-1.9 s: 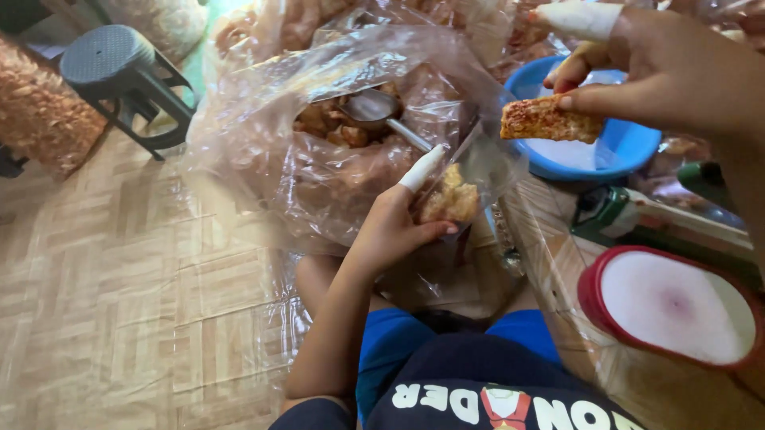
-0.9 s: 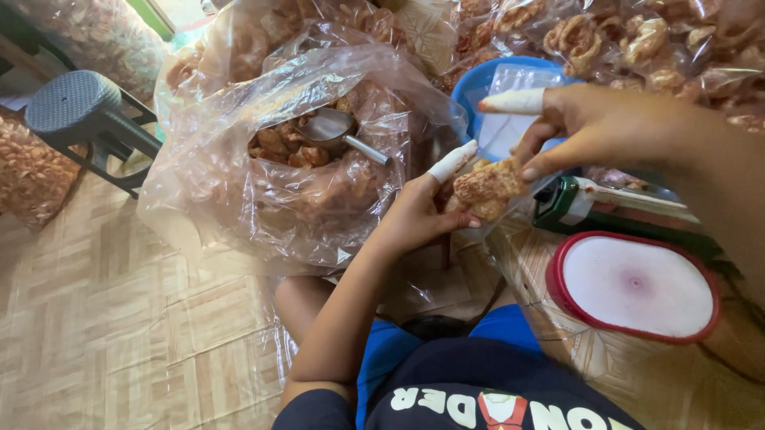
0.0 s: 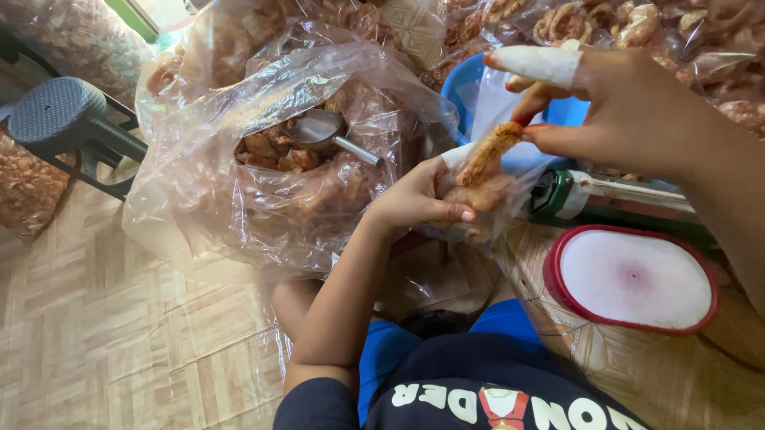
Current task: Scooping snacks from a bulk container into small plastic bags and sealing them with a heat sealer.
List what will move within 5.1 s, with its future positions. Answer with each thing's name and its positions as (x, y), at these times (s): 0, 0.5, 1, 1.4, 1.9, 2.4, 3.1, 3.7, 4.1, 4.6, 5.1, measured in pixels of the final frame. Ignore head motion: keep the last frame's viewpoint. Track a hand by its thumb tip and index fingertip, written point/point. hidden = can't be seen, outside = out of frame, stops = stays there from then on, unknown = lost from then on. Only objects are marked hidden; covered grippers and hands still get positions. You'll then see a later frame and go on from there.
small clear plastic snack bag: (493, 191) (486, 206) (454, 167) (456, 164) (465, 160) (466, 171) (482, 163) (619, 215) (633, 225) (652, 226) (673, 239)
long reddish fried snack strip: (489, 153) (485, 180) (499, 121) (506, 118) (535, 104) (505, 135) (501, 143) hidden hidden hidden hidden
left hand: (471, 218)/(487, 158) (469, 219)/(504, 158) (343, 171)/(450, 134) (406, 179)/(427, 138) (416, 198)/(432, 153) (406, 185)/(407, 133) (449, 181)/(459, 124) (578, 243)/(610, 155) (597, 237)/(635, 175) (671, 267)/(674, 170) (687, 236)/(692, 184)
right hand: (540, 136)/(490, 57) (524, 172)/(490, 129) (534, 123)/(541, 48) (548, 119)/(561, 44) (580, 97)/(599, 20) (552, 133)/(550, 56) (527, 152)/(529, 69) (663, 158)/(659, 87) (732, 194)/(683, 115) (687, 265)/(679, 235) (729, 247)/(747, 221)

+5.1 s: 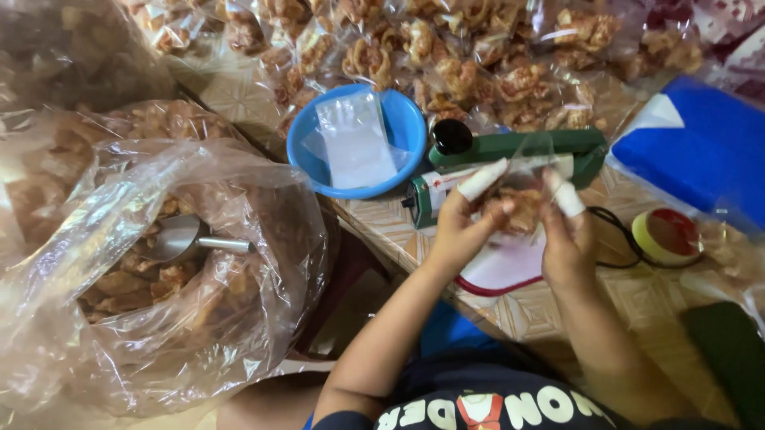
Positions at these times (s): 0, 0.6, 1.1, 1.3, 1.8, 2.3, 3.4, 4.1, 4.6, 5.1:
small clear plastic snack bag: (520, 201) (533, 202) (524, 212) (523, 214) (530, 225) (526, 230) (496, 201) (496, 201) (496, 201) (494, 186)
green heat sealer: (508, 165) (508, 165) (508, 165) (508, 165) (508, 165) (508, 165) (508, 165) (508, 165) (509, 151) (499, 143)
left hand: (514, 205)/(497, 162) (519, 183)/(512, 143) (502, 184)/(500, 147) (498, 195)/(505, 150) (540, 205)/(534, 158) (534, 208)/(535, 162) (401, 186)/(400, 146) (455, 156)/(463, 150) (495, 112)/(470, 108) (486, 103)/(461, 131)
right hand: (545, 200)/(547, 173) (600, 211)/(596, 145) (578, 214)/(573, 204) (571, 216)/(574, 140) (542, 217)/(560, 159) (550, 211)/(577, 160) (438, 137)/(422, 136) (489, 143)/(475, 136) (496, 121)/(485, 94) (528, 224)/(525, 177)

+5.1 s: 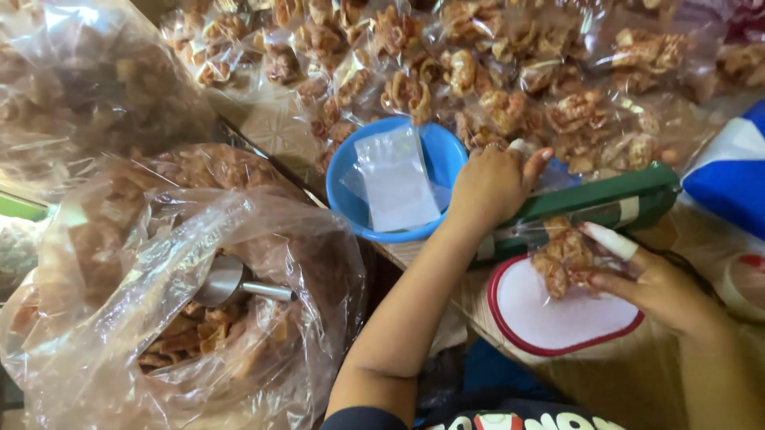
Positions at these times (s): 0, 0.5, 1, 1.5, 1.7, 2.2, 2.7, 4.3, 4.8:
left hand: (547, 155)/(514, 177) (557, 152)/(521, 180) (594, 120)/(552, 146) (525, 189)/(525, 137) (493, 219)/(468, 175) (512, 236)/(489, 187) (488, 251)/(461, 203) (477, 254)/(463, 222) (441, 199)/(398, 145)
right hand: (591, 279)/(586, 224) (568, 262)/(565, 207) (729, 312)/(734, 294) unknown

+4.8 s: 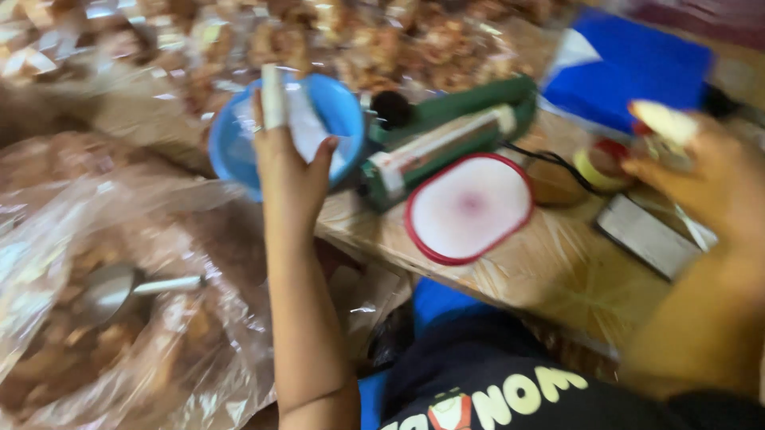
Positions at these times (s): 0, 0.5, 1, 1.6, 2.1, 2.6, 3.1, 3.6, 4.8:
small clear plastic snack bag: hidden hidden hidden (301, 154) (276, 157) (278, 214) (265, 249) (287, 253) outside
left hand: (332, 140)/(268, 86) (312, 117)/(305, 89) (328, 183)/(330, 145) (307, 155)/(284, 119) (289, 161)/(216, 118) (277, 218)/(257, 200) (258, 260)/(232, 233) (276, 262)/(267, 241) outside
right hand: (628, 163)/(639, 105) (625, 156)/(633, 109) (578, 152)/(572, 108) (553, 166)/(543, 123) (398, 192)/(382, 128) (269, 177)/(214, 140) (261, 215)/(197, 192) (263, 221)/(211, 193) (146, 281)/(142, 265)

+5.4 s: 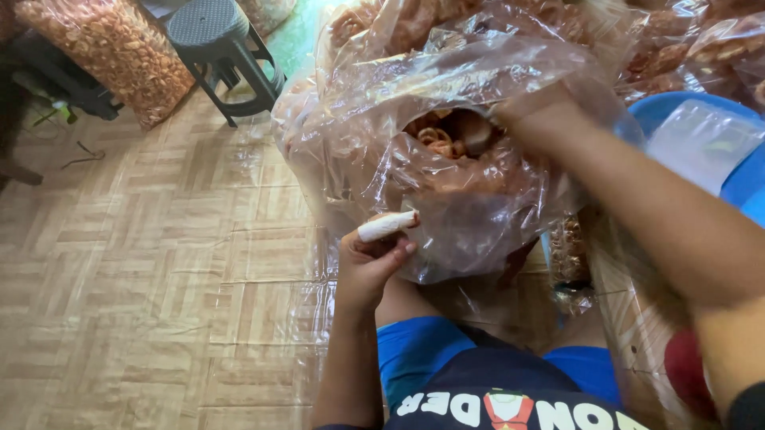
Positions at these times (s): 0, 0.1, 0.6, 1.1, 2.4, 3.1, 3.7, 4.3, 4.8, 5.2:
small clear plastic snack bag: (448, 241) (438, 241) (424, 211) (395, 121) (471, 107) (475, 122) (469, 116) (439, 103) (468, 109) (502, 110)
metal scoop: (473, 129) (459, 127) (446, 141) (428, 113) (539, 85) (510, 101) (519, 91) (478, 117) (483, 127) (483, 127)
left hand: (418, 248)/(411, 222) (411, 243)/(402, 218) (390, 215)/(401, 177) (385, 105)/(381, 72) (457, 104)/(479, 66) (461, 124)/(475, 105) (448, 128)/(464, 124) (434, 102)/(434, 102) (479, 99)/(486, 77) (499, 87)/(475, 10)
right hand: (500, 135)/(510, 123) (504, 146)/(512, 128) (479, 152)/(482, 141) (468, 143)/(471, 137) (601, 121)/(590, 104) (564, 115)/(560, 101) (566, 91)/(582, 89) (500, 138)/(512, 131) (475, 103)/(485, 88) (524, 67)/(531, 10)

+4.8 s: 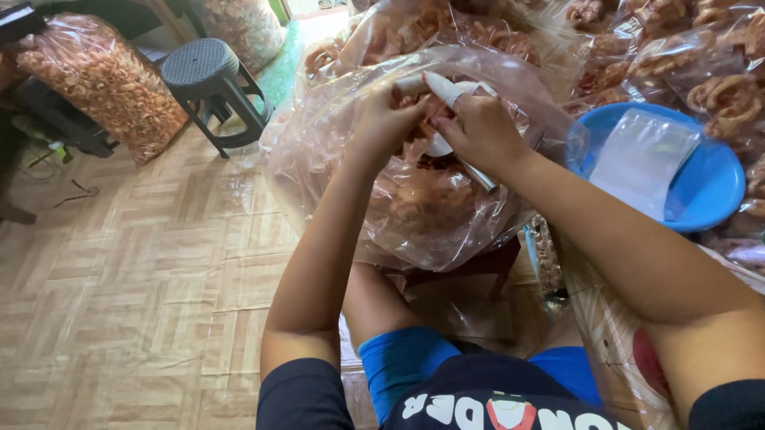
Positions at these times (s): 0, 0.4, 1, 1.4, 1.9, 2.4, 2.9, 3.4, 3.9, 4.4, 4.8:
small clear plastic snack bag: (424, 123) (445, 121) (329, 186) (351, 217) (396, 201) (438, 184) (555, 181) (629, 221) (656, 236) (672, 222) (745, 264)
golden fried snack piece: hidden hidden hidden hidden (440, 137) (525, 95) (596, 158) (688, 161) (675, 201) (677, 208) (739, 257)
left hand: (431, 113)/(437, 94) (438, 100)/(418, 39) (336, 193)/(321, 162) (357, 227)/(335, 191) (401, 218)/(379, 174) (429, 205)/(407, 149) (533, 215)/(538, 139) (613, 234)/(635, 170) (619, 259)/(661, 192) (637, 251)/(667, 170) (717, 309)/(728, 221)
right hand: (429, 118)/(439, 104) (458, 83)/(456, 36) (431, 145)/(424, 133) (385, 127)/(400, 123) (458, 133)/(449, 80) (569, 79)/(574, 35) (633, 131)/(615, 125) (737, 145)/(692, 95) (735, 199)/(674, 148) (749, 217)/(693, 160) outside

